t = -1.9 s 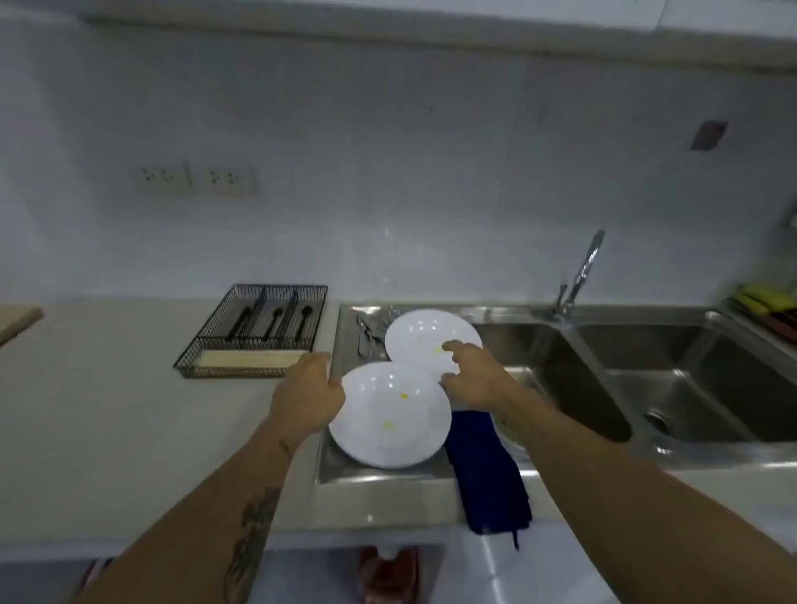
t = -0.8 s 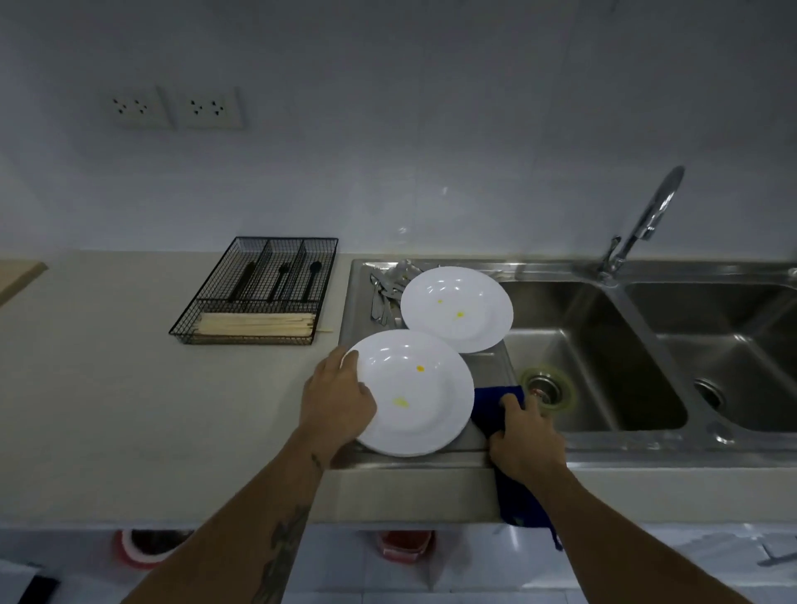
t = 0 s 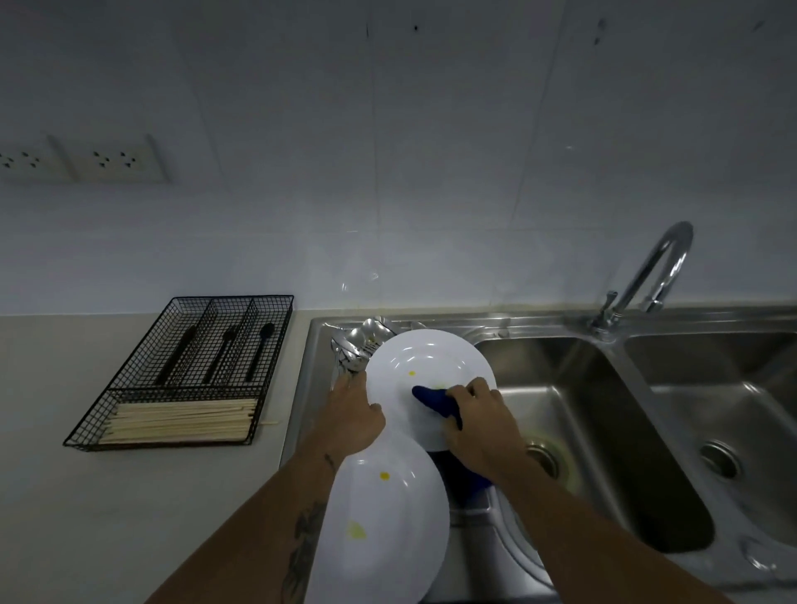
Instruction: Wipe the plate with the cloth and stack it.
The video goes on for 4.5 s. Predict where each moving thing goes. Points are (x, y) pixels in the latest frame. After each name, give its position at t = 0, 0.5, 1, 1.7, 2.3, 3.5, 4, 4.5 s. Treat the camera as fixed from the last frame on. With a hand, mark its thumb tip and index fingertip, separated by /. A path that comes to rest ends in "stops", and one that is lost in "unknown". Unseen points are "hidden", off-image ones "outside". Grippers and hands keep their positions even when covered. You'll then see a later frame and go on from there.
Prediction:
white round plate: (431, 387) (428, 383) (429, 377) (417, 325) (412, 340) (303, 364) (305, 363) (266, 341)
dark blue cloth: (456, 436) (443, 429) (441, 419) (422, 347) (410, 365) (266, 379) (294, 348) (310, 338)
left hand: (376, 409)/(379, 384) (373, 394)/(381, 369) (377, 380)/(385, 337) (357, 326)/(353, 289) (338, 338)/(338, 289) (213, 327)/(228, 278) (214, 317)/(227, 270) (179, 314)/(181, 260)
right hand: (452, 416)/(452, 394) (439, 417)/(431, 396) (440, 408)/(430, 386) (413, 347)/(405, 326) (385, 384)/(378, 335) (247, 386)/(256, 317) (278, 354)/(289, 282) (310, 352)/(321, 287)

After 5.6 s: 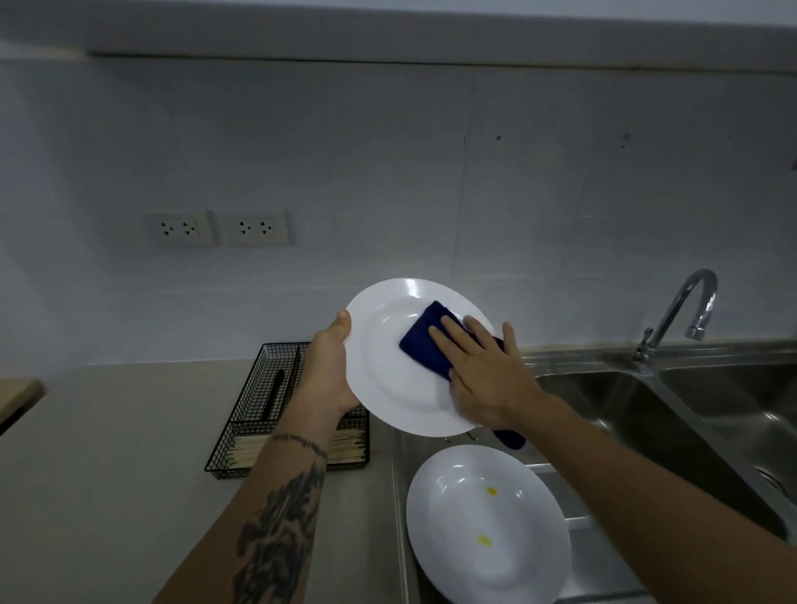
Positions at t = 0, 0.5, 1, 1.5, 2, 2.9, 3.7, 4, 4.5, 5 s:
white round plate: (421, 357) (433, 359) (428, 383) (429, 372) (403, 336) (437, 385) (440, 366) (418, 358) (435, 375) (461, 362)
dark blue cloth: (451, 357) (455, 320) (479, 359) (497, 367) (443, 366) (450, 356) (424, 356) (459, 363) (489, 367) (510, 361)
left hand: (343, 313)/(371, 319) (357, 316)/(363, 284) (364, 328)/(386, 292) (358, 327)/(381, 293) (366, 331)/(369, 322) (379, 339)/(382, 310) (385, 328)/(394, 300) (364, 331)/(366, 301) (387, 313)/(403, 278) (390, 337)/(395, 305)
right hand: (452, 369)/(436, 327) (435, 325)/(431, 270) (454, 316)/(450, 266) (487, 333)/(487, 284) (459, 385)/(438, 342) (422, 341)/(431, 294) (399, 365)/(389, 309) (448, 314)/(459, 282) (469, 322)/(464, 264) (500, 328)/(506, 282)

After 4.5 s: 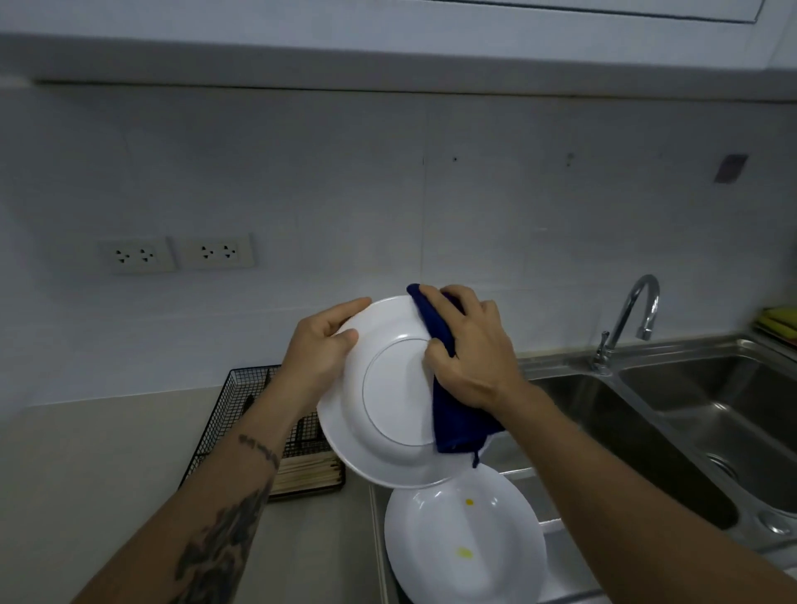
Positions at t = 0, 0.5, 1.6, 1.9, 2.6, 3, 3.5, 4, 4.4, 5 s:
white round plate: (405, 391) (430, 376) (416, 371) (416, 371) (425, 398) (417, 387) (415, 397) (414, 408) (396, 414) (340, 407)
dark blue cloth: (456, 380) (476, 373) (404, 359) (440, 361) (476, 382) (473, 394) (462, 405) (457, 400) (454, 413) (420, 452)
left hand: (354, 332)/(369, 298) (359, 356)/(363, 324) (345, 346)/(350, 319) (343, 358)/(345, 326) (369, 332)/(390, 309) (340, 366)/(355, 328) (340, 370)/(353, 334) (342, 365)/(357, 332) (327, 368)/(336, 340) (276, 410)/(264, 369)
right hand: (434, 337)/(427, 282) (464, 341)/(468, 296) (381, 389)/(353, 342) (425, 328)/(429, 286) (449, 336)/(439, 289) (469, 361)/(468, 319) (458, 364)/(463, 325) (450, 343)/(453, 310) (447, 368)/(441, 335) (408, 416)/(373, 387)

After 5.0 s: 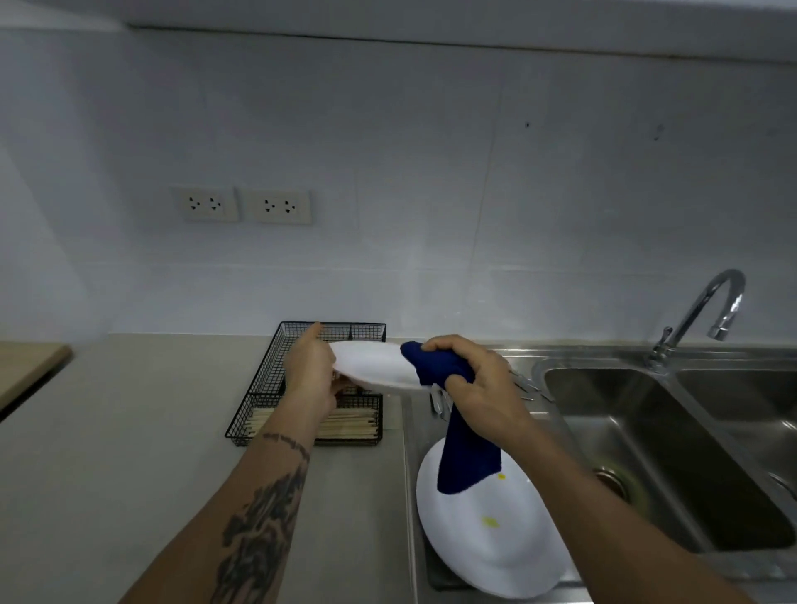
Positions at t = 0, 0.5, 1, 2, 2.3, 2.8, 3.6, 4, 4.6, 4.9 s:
white round plate: (386, 366) (318, 481) (301, 538) (284, 534) stops
white round plate: (492, 516) (492, 516) (492, 516) (492, 516) (492, 516) (509, 510) (502, 499) (486, 497) (483, 450) (528, 413)
dark blue cloth: (463, 417) (388, 470) (341, 541) (446, 477) (521, 505) (541, 512) (537, 500) (519, 507) (494, 456) (486, 392)
left hand: (325, 361)/(316, 322) (237, 476)/(248, 427) (218, 522)/(225, 486) (329, 466)/(339, 434) (434, 493)/(421, 458) (439, 503)/(430, 462) (434, 484)/(424, 427) (416, 471)/(408, 425) (415, 420)/(408, 380) (448, 386)/(446, 348)
right hand: (454, 382)/(423, 349) (374, 414)/(368, 400) (308, 513)/(307, 480) (445, 460)/(431, 417) (516, 501)/(498, 450) (542, 512)/(523, 465) (543, 493)/(527, 451) (525, 503)/(513, 463) (501, 463)/(492, 429) (486, 416)/(476, 376)

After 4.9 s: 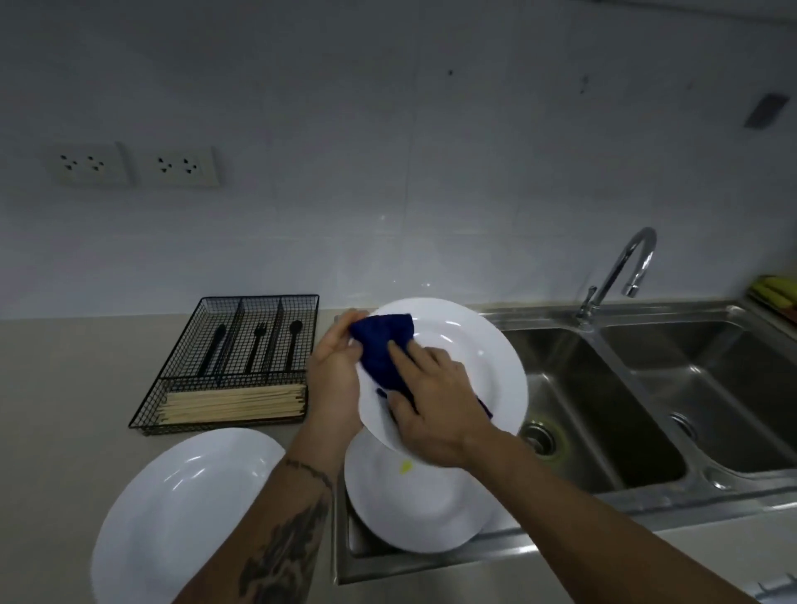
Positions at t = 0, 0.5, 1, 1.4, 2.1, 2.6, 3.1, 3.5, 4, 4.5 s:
white round plate: (440, 380) (441, 355) (425, 344) (421, 342) (408, 351) (438, 374) (451, 330) (446, 336) (430, 339) (425, 322)
dark blue cloth: (398, 361) (415, 331) (452, 311) (415, 309) (445, 319) (456, 322) (423, 370) (475, 328) (482, 333) (480, 324)
left hand: (363, 357)/(362, 317) (363, 311)/(365, 274) (345, 296)/(345, 259) (339, 295)/(338, 258) (331, 306)/(330, 261) (370, 302)/(387, 265) (372, 292)/(381, 260) (372, 288)/(380, 253) (353, 289)/(355, 249) (364, 267)/(383, 275)
right hand: (395, 386)/(391, 345) (422, 360)/(412, 314) (425, 348)/(436, 287) (406, 341)/(400, 279) (434, 288)/(436, 229) (453, 305)/(439, 247) (411, 376)/(393, 314) (463, 334)/(462, 277) (477, 309)/(491, 252) (493, 338)/(495, 279)

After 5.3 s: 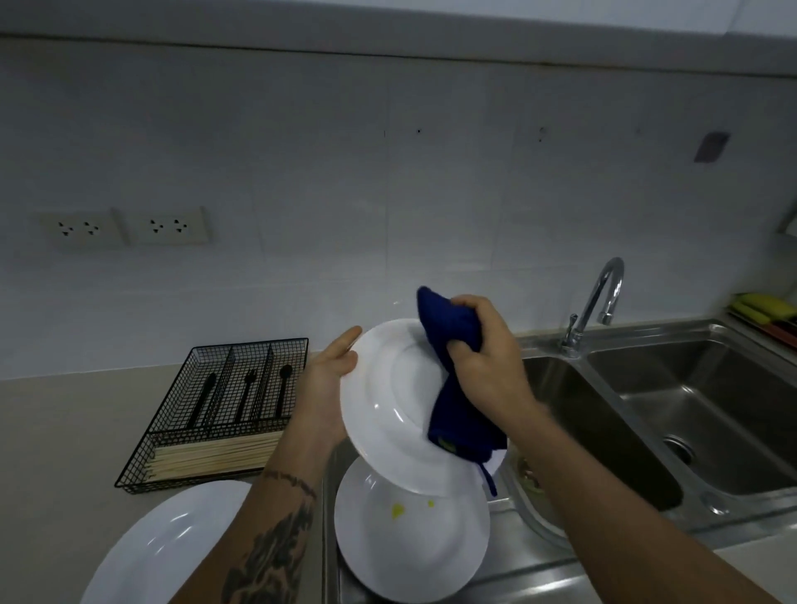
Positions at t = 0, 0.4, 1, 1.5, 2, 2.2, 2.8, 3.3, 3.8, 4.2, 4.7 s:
white round plate: (421, 406) (412, 412) (412, 394) (398, 393) (415, 405) (413, 406) (392, 396) (384, 380) (399, 414) (403, 392) (411, 397)
dark blue cloth: (458, 380) (446, 393) (434, 383) (449, 388) (446, 388) (457, 404) (446, 386) (431, 374) (433, 363) (445, 352) (399, 360)
left hand: (360, 360)/(362, 333) (361, 363)/(364, 331) (360, 349)/(375, 318) (339, 364)/(345, 323) (347, 365)/(355, 331) (345, 383)/(349, 344) (318, 387)/(320, 348) (313, 384)/(311, 341) (334, 356)/(346, 322) (330, 356)/(339, 325) (334, 371)/(340, 337)
right hand: (452, 345)/(448, 304) (448, 333)/(440, 328) (425, 327)/(422, 294) (444, 330)/(434, 313) (439, 342)/(430, 312) (466, 354)/(466, 338) (445, 377)/(454, 340) (431, 369)/(444, 325) (431, 356)/(417, 322) (452, 354)/(449, 316) (395, 378)/(383, 337)

